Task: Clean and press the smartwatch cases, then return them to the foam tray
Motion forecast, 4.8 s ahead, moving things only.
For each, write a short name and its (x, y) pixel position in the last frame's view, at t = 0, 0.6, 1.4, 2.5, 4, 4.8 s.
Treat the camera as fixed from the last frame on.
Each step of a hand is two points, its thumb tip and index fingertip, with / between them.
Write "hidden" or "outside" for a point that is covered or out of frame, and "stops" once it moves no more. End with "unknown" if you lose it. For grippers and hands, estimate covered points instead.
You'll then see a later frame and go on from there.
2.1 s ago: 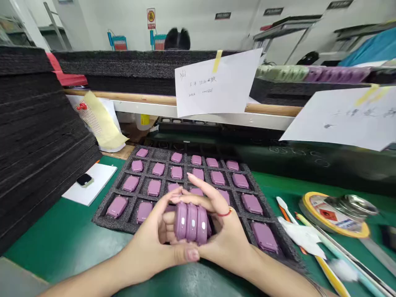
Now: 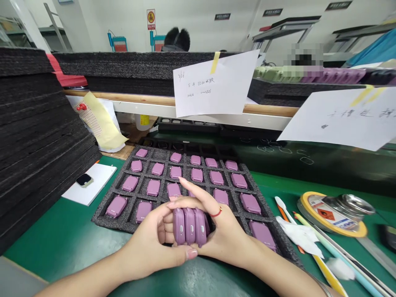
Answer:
purple smartwatch case: (200, 227) (199, 227) (191, 233) (193, 235) (180, 222) (174, 224)
purple smartwatch case: (190, 226) (188, 226) (180, 232) (182, 235) (167, 223) (160, 227)
purple smartwatch case: (179, 226) (178, 224) (168, 232) (170, 237) (157, 223) (153, 230)
left hand: (200, 254)/(188, 209) (195, 229)/(196, 214) (201, 250)/(194, 224) (196, 246)/(193, 216) (180, 208)/(186, 212) (165, 196)/(186, 216)
right hand: (176, 250)/(182, 178) (175, 241)/(179, 180) (174, 250)/(178, 193) (191, 204)/(170, 192) (174, 242)/(183, 218) (174, 246)/(174, 198)

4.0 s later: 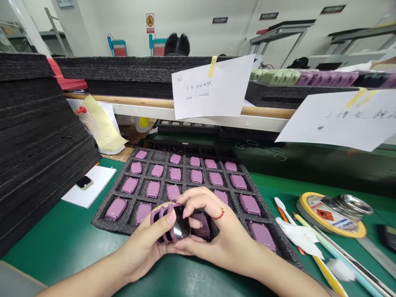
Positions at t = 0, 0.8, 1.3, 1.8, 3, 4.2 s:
purple smartwatch case: (179, 224) (174, 226) (173, 231) (173, 233) (198, 198) hidden
purple smartwatch case: (167, 224) (159, 229) (158, 234) (160, 235) (165, 216) (176, 224)
purple smartwatch case: (157, 225) (153, 232) (153, 236) (154, 238) (155, 220) (162, 231)
left hand: (179, 210)/(186, 213) (165, 198)/(186, 218) (167, 203)/(189, 223) (166, 203)/(184, 222) (178, 208)/(176, 208) (169, 196)/(183, 219)
right hand: (174, 244)/(183, 219) (174, 248)/(174, 199) (202, 222)/(196, 210) (206, 284)/(166, 266) (194, 209)/(192, 184) (183, 223)/(186, 229)

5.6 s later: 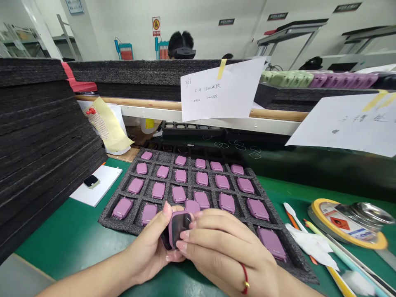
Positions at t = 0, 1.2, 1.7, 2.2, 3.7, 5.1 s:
purple smartwatch case: (181, 229) (190, 220) (195, 209) (203, 196) (203, 196) hidden
purple smartwatch case: (166, 237) (170, 233) (167, 221) (181, 225) (181, 228) (195, 206)
left hand: (174, 200)/(189, 221) (176, 200)/(187, 219) (171, 191)/(179, 217) (181, 202)/(188, 221) (176, 200)/(196, 220) (169, 190)/(171, 204)
right hand: (193, 252)/(179, 248) (190, 227)/(188, 201) (195, 217)/(192, 193) (185, 235)/(189, 238) (205, 258)/(178, 251) (197, 218)/(190, 191)

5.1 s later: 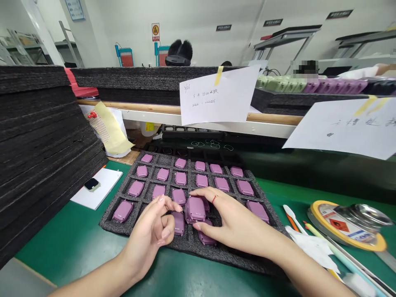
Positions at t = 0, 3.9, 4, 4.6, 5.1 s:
purple smartwatch case: (196, 209) hidden hidden (164, 160) (164, 160)
stack of three purple smartwatch cases: hidden (149, 147) (153, 162) (183, 214) (186, 218)
left hand: (169, 193)/(172, 207) (191, 222)/(192, 214) (177, 202)/(181, 200) (170, 201)/(185, 199) (174, 205)/(186, 210)
right hand: (197, 221)/(190, 194) (145, 156)/(146, 145) (149, 171)/(146, 153) (170, 233)/(166, 183) (172, 237)/(184, 170)

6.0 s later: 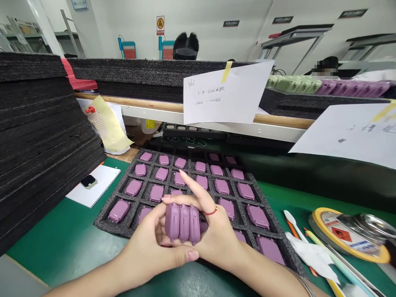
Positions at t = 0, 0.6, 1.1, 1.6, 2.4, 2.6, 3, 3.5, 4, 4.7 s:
stack of three purple smartwatch cases: (183, 223) (179, 227) (179, 227) (179, 227) (179, 227) (178, 228) (177, 229) (179, 235) (182, 225) (181, 226)
left hand: (201, 247)/(188, 210) (202, 258)/(187, 209) (199, 239)/(186, 206) (204, 255)/(186, 209) (202, 256)/(185, 208) (202, 249)/(187, 206) (197, 247)/(188, 210) (197, 248)/(196, 219) (201, 268)/(165, 178) (185, 224)/(190, 213)
right hand: (165, 241)/(184, 171) (162, 245)/(181, 175) (162, 242)/(177, 177) (163, 243)/(174, 180) (163, 243)/(175, 177) (164, 243)/(172, 182) (180, 283)/(180, 177) (188, 201)/(168, 188) (165, 246)/(182, 170) (167, 239)/(184, 176)

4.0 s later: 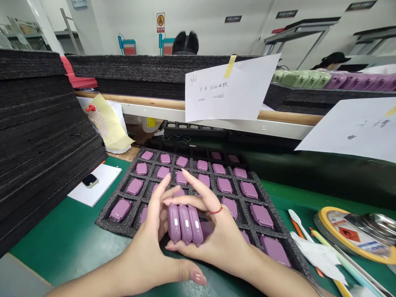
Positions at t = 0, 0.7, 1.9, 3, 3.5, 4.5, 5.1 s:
stack of three purple smartwatch cases: (184, 224) (183, 226) (175, 231) (178, 233) (177, 231) (180, 235) (173, 226)
left hand: (204, 269)/(166, 177) (187, 224)/(192, 212) (199, 236)/(191, 215) (207, 264)/(193, 217) (205, 266)/(194, 218) (195, 241)/(205, 218) (179, 206)/(186, 209)
right hand: (167, 246)/(184, 169) (169, 239)/(186, 174) (170, 241)/(175, 193) (178, 206)/(159, 210) (186, 196)/(159, 205) (164, 260)/(169, 184) (171, 246)/(170, 200)

